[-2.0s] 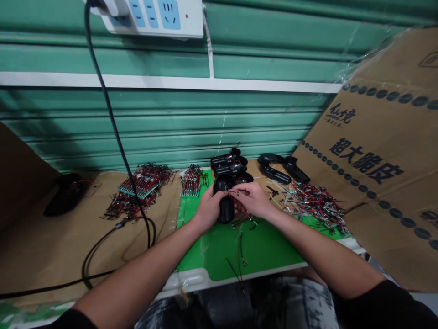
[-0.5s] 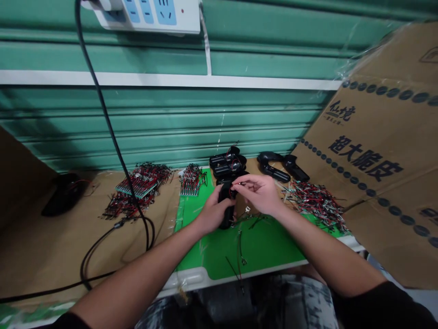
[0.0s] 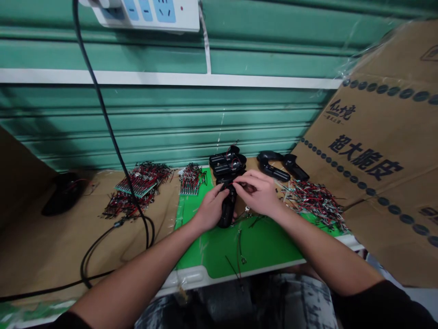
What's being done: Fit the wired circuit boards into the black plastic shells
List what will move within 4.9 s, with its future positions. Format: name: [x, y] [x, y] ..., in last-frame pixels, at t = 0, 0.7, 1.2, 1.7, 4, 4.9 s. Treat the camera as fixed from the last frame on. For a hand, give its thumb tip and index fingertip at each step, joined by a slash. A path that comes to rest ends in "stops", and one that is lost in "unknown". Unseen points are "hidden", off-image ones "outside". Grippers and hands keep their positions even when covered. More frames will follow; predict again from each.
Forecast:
black plastic shell: [227, 205] [225, 205] [231, 177] [234, 187] hidden hidden
black plastic shell: [229, 166] [229, 166] [229, 166] [229, 166] [229, 170] [228, 176]
small circuit board with wires: [231, 186] [228, 191] [240, 175] hidden hidden hidden
left hand: [234, 190]/[233, 187] [230, 188]/[230, 193] [224, 186]/[222, 172] [236, 203]/[232, 181] unknown
right hand: [236, 184]/[233, 183] [239, 199]/[230, 191] [243, 182]/[246, 175] [240, 192]/[241, 188] [237, 163]/[238, 165] [231, 177]/[231, 177]

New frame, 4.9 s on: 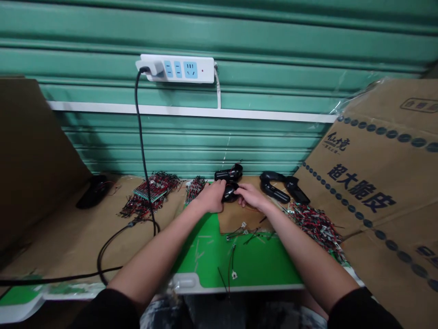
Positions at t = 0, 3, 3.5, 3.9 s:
left hand: [220, 205]/[226, 189] [208, 246]/[211, 232] [229, 185]/[225, 171] [234, 187]/[227, 175]
right hand: [233, 192]/[233, 193] [235, 213]/[229, 204] stops

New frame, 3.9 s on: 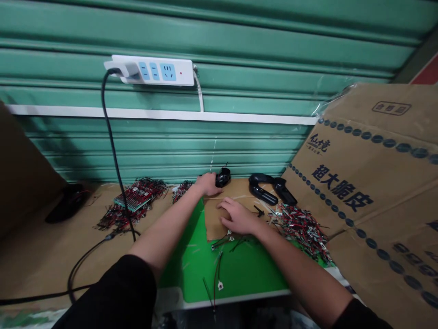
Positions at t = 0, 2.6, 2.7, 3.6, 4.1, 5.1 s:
right hand: [222, 219]/[216, 210] [222, 221]/[217, 214] [221, 221]/[216, 215] [220, 221]/[216, 213] [220, 219]/[216, 213] [223, 244]/[223, 235]

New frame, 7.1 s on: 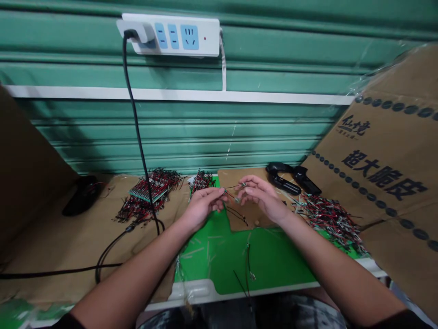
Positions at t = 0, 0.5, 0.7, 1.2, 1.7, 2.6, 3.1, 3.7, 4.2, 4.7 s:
small circuit board with wires: [237, 192] [226, 192] [226, 189] [232, 194] [234, 198] [234, 200] [237, 202] [252, 186] [274, 170] [263, 175]
thin wire with metal contact: [233, 207] [220, 177] [227, 178] [232, 184] [230, 187] [232, 190] [231, 186] [220, 181] [244, 231] [244, 230]
left hand: [226, 190]/[227, 195] [217, 185]/[214, 186] [223, 189]/[219, 190] [234, 199]/[228, 199] [237, 204]/[230, 203] [232, 204]/[230, 208] [230, 199]/[227, 204] [224, 191]/[219, 196] [230, 236]/[230, 239] [230, 226]/[223, 234]
right hand: [243, 191]/[241, 184] [236, 210]/[229, 203] [234, 203]/[229, 188] [231, 197]/[234, 200] [236, 199]/[238, 206] [236, 201]/[239, 206] [238, 202]/[240, 207] [254, 188]/[257, 189] [273, 171]/[269, 168] [272, 183]/[272, 164]

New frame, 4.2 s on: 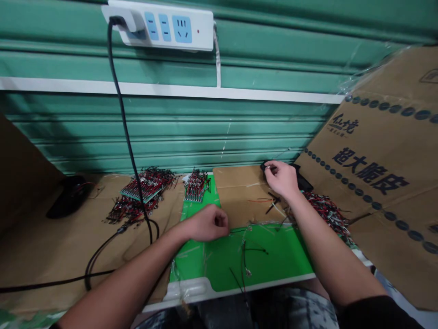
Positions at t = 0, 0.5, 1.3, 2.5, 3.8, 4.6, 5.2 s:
black plastic shell: [276, 175] [272, 177] [208, 206] [201, 201] [202, 202] [205, 205] [208, 205]
small circuit board with wires: [268, 167] [258, 173] [235, 185] [229, 192] [223, 199] stops
left hand: [226, 234]/[225, 237] [225, 224]/[218, 232] [220, 198]/[220, 194] [223, 193]/[214, 191] [223, 192]/[215, 195] [225, 193]/[221, 193] [222, 195]/[222, 194]
right hand: [267, 169]/[264, 166] [267, 181]/[266, 162] [231, 194]/[231, 182] [229, 196]/[230, 192] [223, 203]/[222, 199] [225, 201]/[235, 192] [226, 201]/[224, 195]

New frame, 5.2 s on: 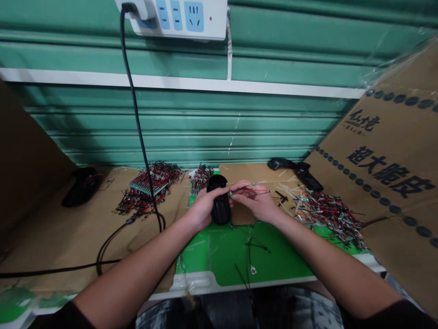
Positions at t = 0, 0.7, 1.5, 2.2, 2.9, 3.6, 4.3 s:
black plastic shell: [219, 199] [226, 202] [225, 202] [217, 194] [225, 200] [231, 212] [227, 204]
left hand: [229, 191]/[229, 190] [229, 201]/[230, 190] [232, 197]/[229, 190] [222, 190]/[218, 185] [233, 199]/[229, 192] [240, 204]/[239, 195] [232, 196]/[227, 191]
right hand: [233, 197]/[231, 191] [231, 201]/[230, 196] [232, 199]/[230, 197] [233, 214]/[233, 200] [243, 185]/[243, 186] [237, 188]/[236, 188] [237, 208]/[229, 194]

